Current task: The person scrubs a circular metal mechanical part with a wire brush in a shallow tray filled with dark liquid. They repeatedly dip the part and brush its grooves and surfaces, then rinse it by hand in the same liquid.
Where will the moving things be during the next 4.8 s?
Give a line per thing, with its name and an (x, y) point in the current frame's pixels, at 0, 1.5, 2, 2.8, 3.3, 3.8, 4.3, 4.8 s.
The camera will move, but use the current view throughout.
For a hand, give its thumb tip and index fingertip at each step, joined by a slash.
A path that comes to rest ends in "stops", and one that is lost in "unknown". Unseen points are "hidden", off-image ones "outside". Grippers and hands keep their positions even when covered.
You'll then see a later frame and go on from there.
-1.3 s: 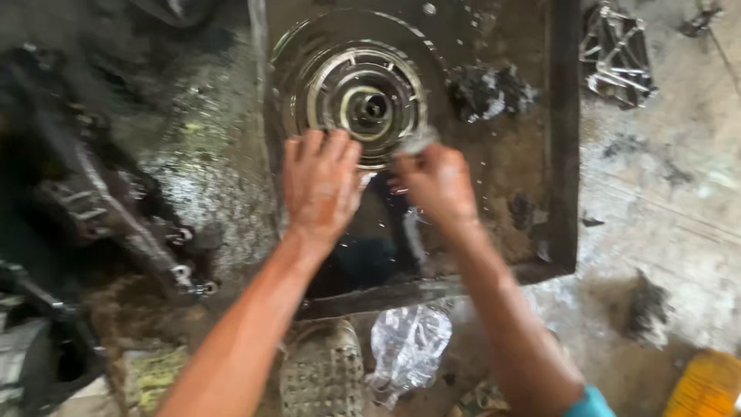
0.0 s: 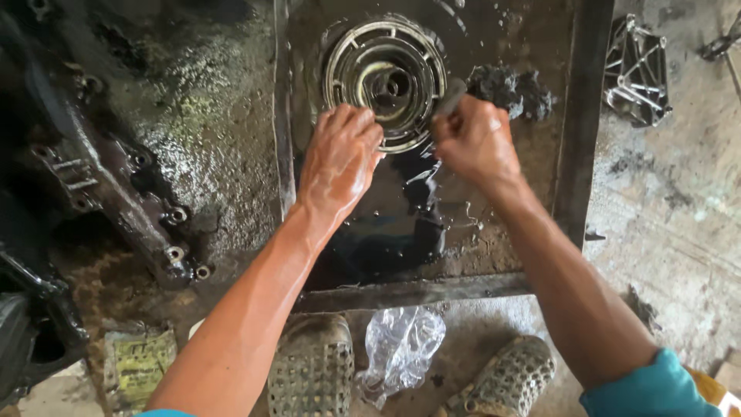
round grooved metal part: (386, 86) (382, 81) (380, 84) (381, 84) (386, 76) (364, 78) (387, 82) (388, 79)
small flat gray scrubber: (449, 98) (431, 109) (444, 102) (448, 96) (422, 116) (471, 137) (453, 77) (436, 107)
left hand: (378, 154)/(378, 134) (373, 154)/(373, 130) (374, 153)/(371, 138) (373, 155)/(371, 134) (377, 151)/(374, 133) (406, 139)/(408, 124) (403, 155)/(392, 114) (400, 155)/(388, 127)
right hand: (440, 117)/(444, 126) (426, 122)/(433, 123) (431, 116)/(437, 121) (435, 111)/(439, 120) (407, 132)/(421, 147) (451, 148)/(447, 150) (448, 96)/(452, 98) (431, 123)/(431, 117)

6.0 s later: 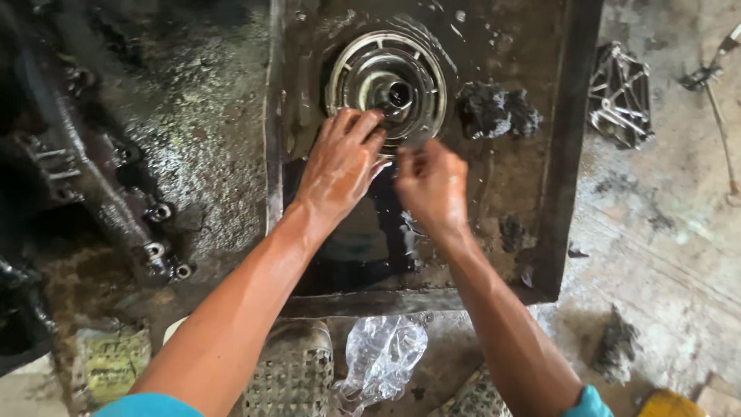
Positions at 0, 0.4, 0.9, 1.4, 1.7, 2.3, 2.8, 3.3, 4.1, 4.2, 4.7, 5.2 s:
round grooved metal part: (388, 94) (377, 98) (367, 100) (374, 107) (364, 98) (369, 105) (366, 104) (363, 105) (371, 95) (368, 92) (369, 99) (374, 96)
small flat gray scrubber: (416, 139) (430, 126) (420, 136) (431, 146) (401, 138) (402, 143) (405, 139) (421, 133) (438, 110) (408, 126) (424, 121) (465, 116)
left hand: (377, 162)/(378, 136) (363, 171)/(363, 126) (376, 173)/(370, 132) (337, 173)/(351, 133) (356, 171)/(361, 139) (358, 175)/(358, 147) (372, 178)/(366, 146) (374, 178)/(368, 145) (391, 166)/(375, 133) (386, 164)/(378, 132) (390, 168)/(377, 137) (375, 191)/(376, 143)
right hand: (405, 147)/(409, 153) (414, 140)/(417, 145) (406, 150)/(405, 152) (411, 155)/(410, 160) (391, 155)/(401, 161) (413, 152)/(415, 155) (399, 153)/(404, 162) (408, 144)/(414, 147) (420, 129)/(420, 132) (402, 141)/(417, 149) (416, 132)/(427, 145) (447, 128)/(456, 117)

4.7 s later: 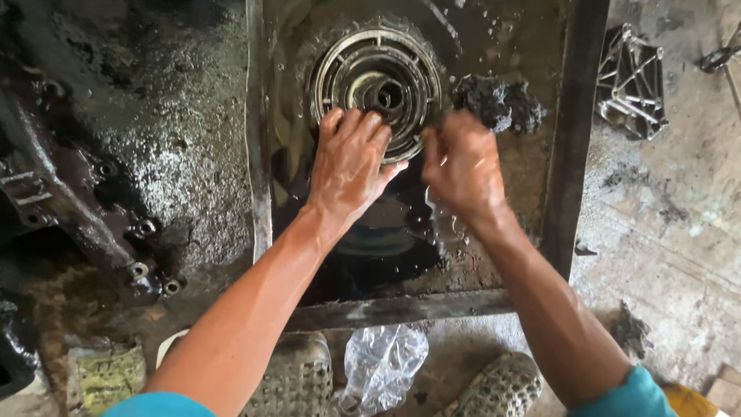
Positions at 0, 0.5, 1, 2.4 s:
small flat gray scrubber: (437, 118) (481, 112) (427, 83) (414, 68)
left hand: (400, 168)/(386, 134) (384, 192)/(385, 142) (395, 128)/(364, 52) (347, 87)/(327, 33)
right hand: (427, 129)/(439, 144) (461, 125)/(471, 113) (433, 85)/(434, 86) (419, 73)/(418, 66)

